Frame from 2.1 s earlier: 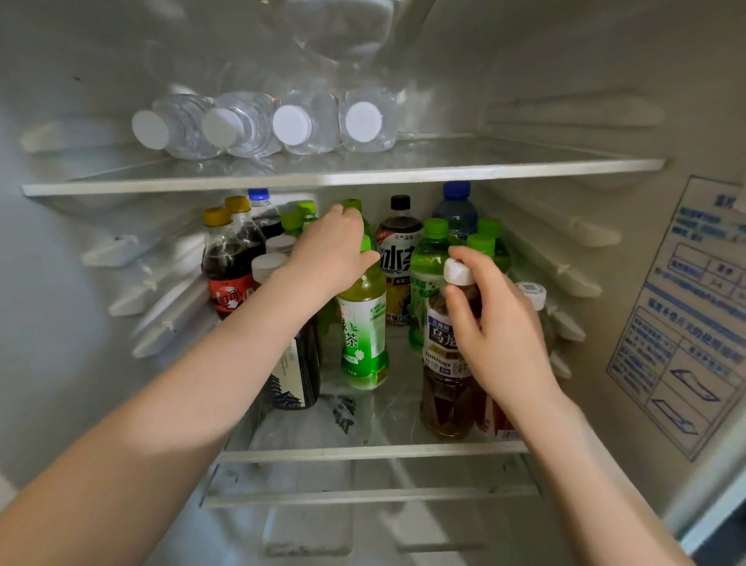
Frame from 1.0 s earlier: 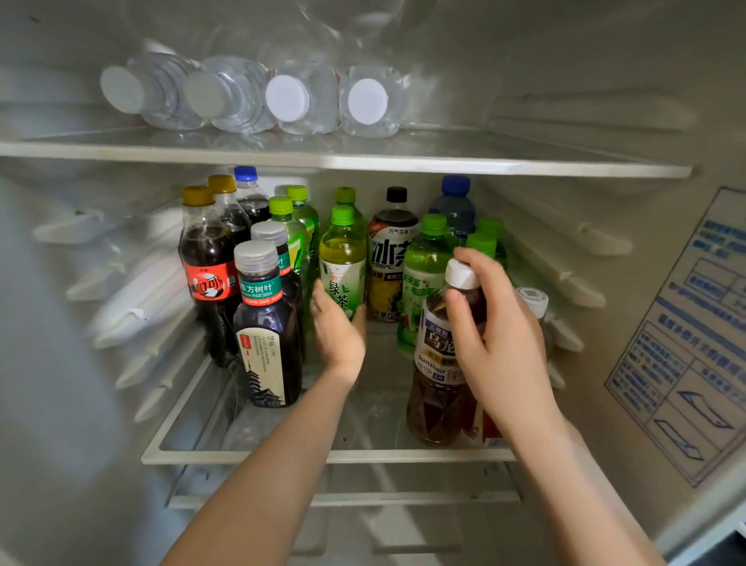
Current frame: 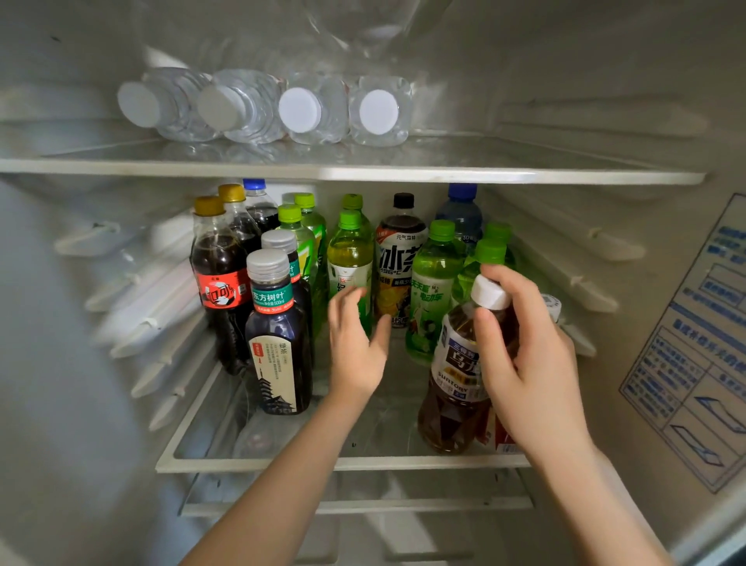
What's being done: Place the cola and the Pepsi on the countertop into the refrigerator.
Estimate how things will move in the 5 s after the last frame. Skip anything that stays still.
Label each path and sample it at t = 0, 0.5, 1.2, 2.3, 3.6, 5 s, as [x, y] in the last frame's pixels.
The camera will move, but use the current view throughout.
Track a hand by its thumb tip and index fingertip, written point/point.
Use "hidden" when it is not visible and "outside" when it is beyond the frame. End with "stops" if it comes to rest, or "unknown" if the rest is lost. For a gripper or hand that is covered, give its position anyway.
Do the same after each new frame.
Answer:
oolong tea bottle with white cap: [459, 371] [474, 374] [463, 366] [464, 367] [437, 347] [437, 347]
green tea bottle with green cap: [434, 288] [435, 291] [371, 315] [362, 307] [341, 301] [341, 301]
left hand: [384, 316]/[364, 288] [443, 309]/[424, 281] [404, 326]/[356, 304] [381, 347]/[329, 305] [257, 275]/[251, 260] [294, 303]/[263, 260]
right hand: [480, 312]/[480, 273] [503, 321]/[501, 273] [485, 305]/[484, 266] [488, 307]/[483, 265] [446, 283]/[451, 249] [371, 219]/[356, 212]

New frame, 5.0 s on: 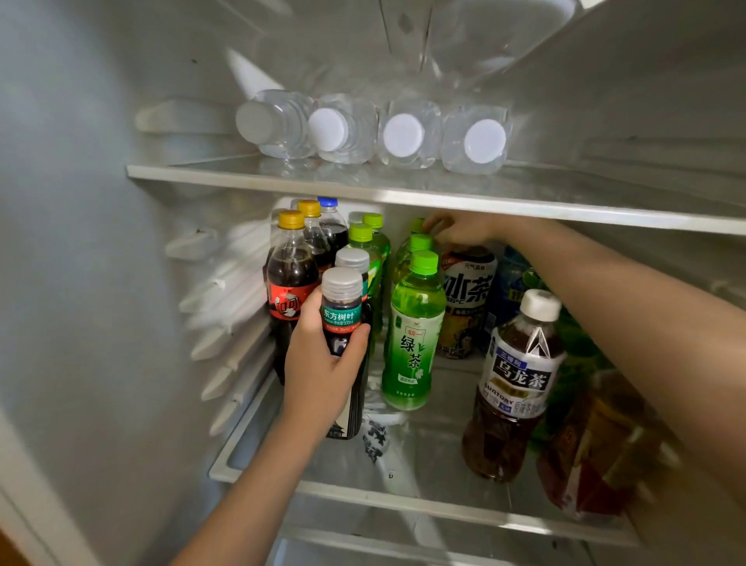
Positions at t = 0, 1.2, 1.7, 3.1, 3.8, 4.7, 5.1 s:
oolong tea bottle with white cap: [514, 391] [514, 391] [515, 381] [289, 381] [285, 382] stops
green tea bottle with green cap: [565, 373] [565, 373] [565, 373] [459, 379] [415, 367] stops
left hand: [365, 323]/[339, 277] [359, 324]/[319, 289] [537, 401]/[496, 313] [305, 383]/[253, 322] [300, 387]/[252, 324] stops
right hand: [441, 245]/[424, 236] [477, 240]/[466, 236] [563, 268]/[570, 243] [443, 378]/[481, 337] [403, 414]/[428, 368] [396, 415]/[423, 371] [399, 416]/[430, 366]

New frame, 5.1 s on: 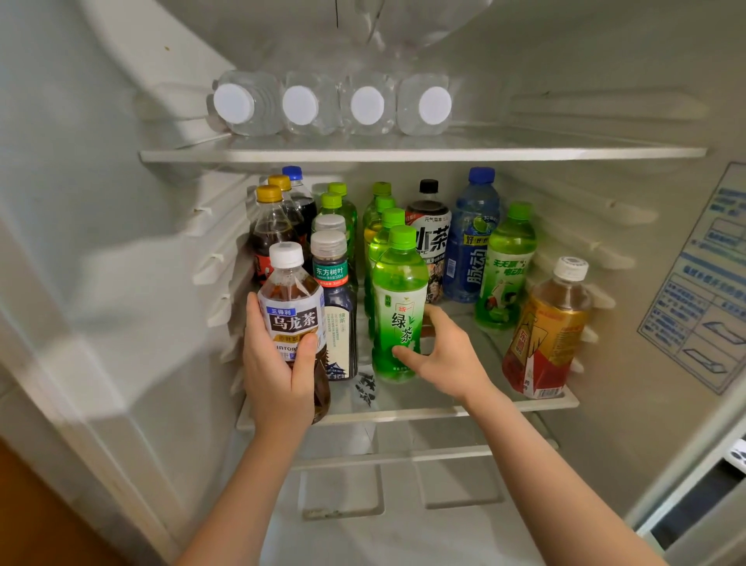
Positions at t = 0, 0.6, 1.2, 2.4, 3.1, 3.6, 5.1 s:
oolong tea bottle with white cap: [293, 329] [293, 331] [379, 344] [325, 336] [243, 408] [199, 496] [300, 436]
gold and red energy drink bottle: [549, 331] [555, 321] [508, 321] [456, 300] [370, 320] [265, 330] [274, 320]
left hand: [307, 332]/[252, 289] [307, 333]/[256, 291] [393, 353]/[345, 300] [343, 332]/[283, 295] [258, 403]/[184, 355] [192, 506]/[130, 429] [305, 450]/[255, 375]
right hand: [391, 349]/[409, 306] [536, 335]/[573, 310] [495, 335]/[533, 287] [457, 306]/[465, 265] [372, 346]/[388, 273] [265, 352]/[287, 300] [371, 357]/[353, 352]

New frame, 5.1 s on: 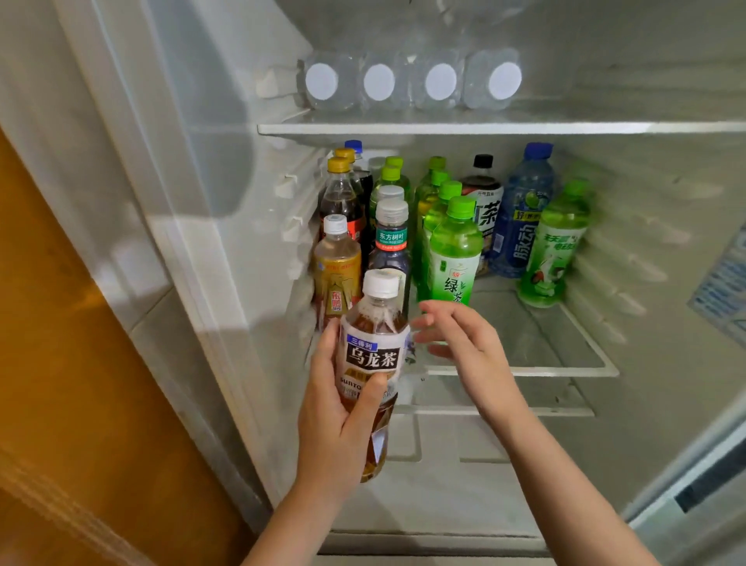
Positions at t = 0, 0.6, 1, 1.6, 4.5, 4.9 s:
oolong tea bottle with white cap: [373, 368] [535, 307] [526, 263] [492, 240] [504, 234] [504, 234]
green tea bottle with green cap: [452, 266] [452, 266] [452, 266] [452, 266] [503, 256] [508, 262]
left hand: [382, 374]/[342, 313] [549, 324]/[500, 250] [472, 287]/[425, 248] [472, 299]/[419, 253] unknown
right hand: [432, 310]/[415, 306] [553, 250]/[538, 246] [539, 209]/[533, 212] [498, 192]/[492, 187] [450, 290]/[471, 242] [450, 290]/[470, 244]

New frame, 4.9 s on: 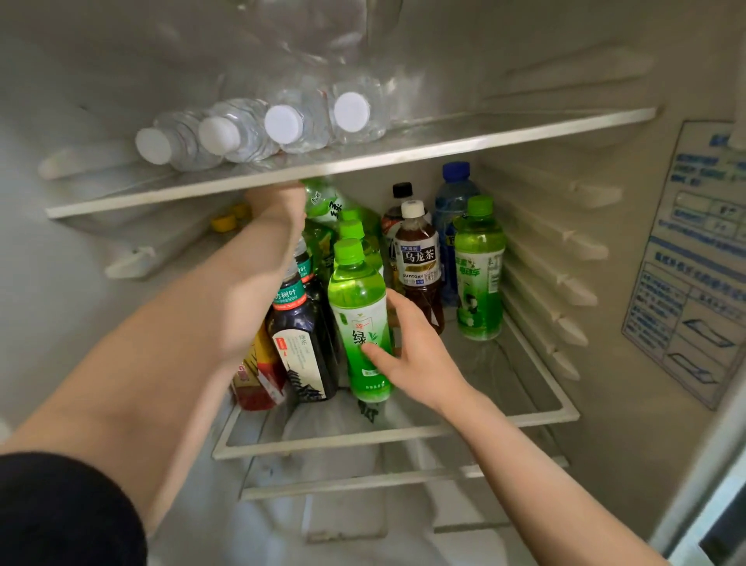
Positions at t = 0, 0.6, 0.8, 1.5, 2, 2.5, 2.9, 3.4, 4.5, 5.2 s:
green tea bottle with green cap: [361, 322] [359, 334] [356, 329] [356, 329] [356, 329] [356, 319] [356, 316] [360, 291] [352, 288] [352, 286]
large green tea bottle with lime cap: hidden [333, 192] [335, 207] [475, 309] [488, 298] stops
right hand: [361, 343]/[382, 285] [365, 349]/[382, 292] [392, 344]/[413, 297] [454, 332]/[493, 279] [466, 304]/[502, 265] [387, 332]/[412, 284] [343, 343]/[359, 279] [350, 327]/[358, 289] [365, 319]/[364, 300] [361, 325]/[355, 303]

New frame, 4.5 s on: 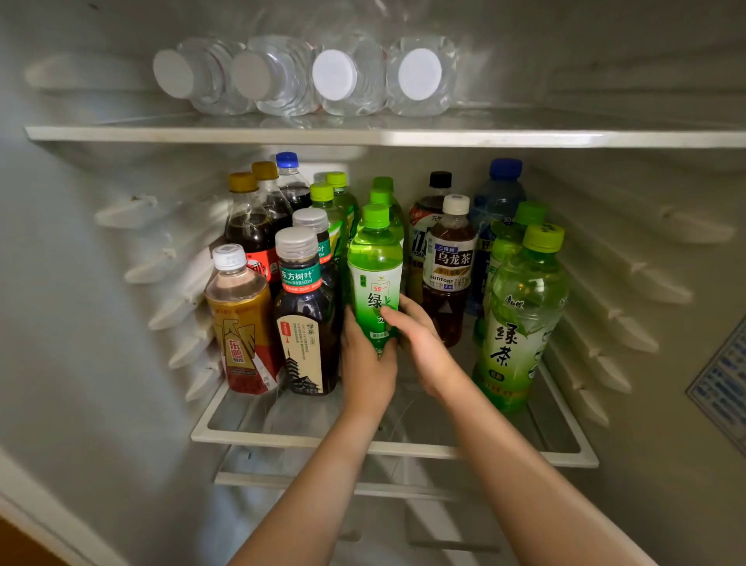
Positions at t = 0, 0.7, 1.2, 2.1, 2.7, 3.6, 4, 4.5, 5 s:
green tea bottle with green cap: [375, 282] [376, 280] [375, 284] [366, 262] stops
green tea bottle with green cap: [512, 237] [512, 237] [512, 237] [512, 237] [512, 237] [511, 285] [500, 289] [419, 326] [381, 333]
large green tea bottle with lime cap: [521, 320] [521, 320] [521, 320] [521, 320] [558, 342] [558, 348] [555, 341] [517, 288] [511, 274]
left hand: [393, 339]/[354, 299] [378, 344]/[349, 298] [332, 356]/[324, 337] [418, 318]/[411, 288] [527, 212]/[528, 177] [518, 236]/[550, 215] [508, 256]/[533, 233] [417, 286]/[449, 262] [393, 282]/[432, 256]
right hand: [379, 315]/[380, 293] [374, 321]/[370, 295] [369, 328]/[384, 305] [478, 340]/[537, 317] [517, 365]/[576, 322] [524, 373]/[570, 331] [526, 367]/[566, 326] [493, 312]/[515, 281] [489, 298]/[510, 273]

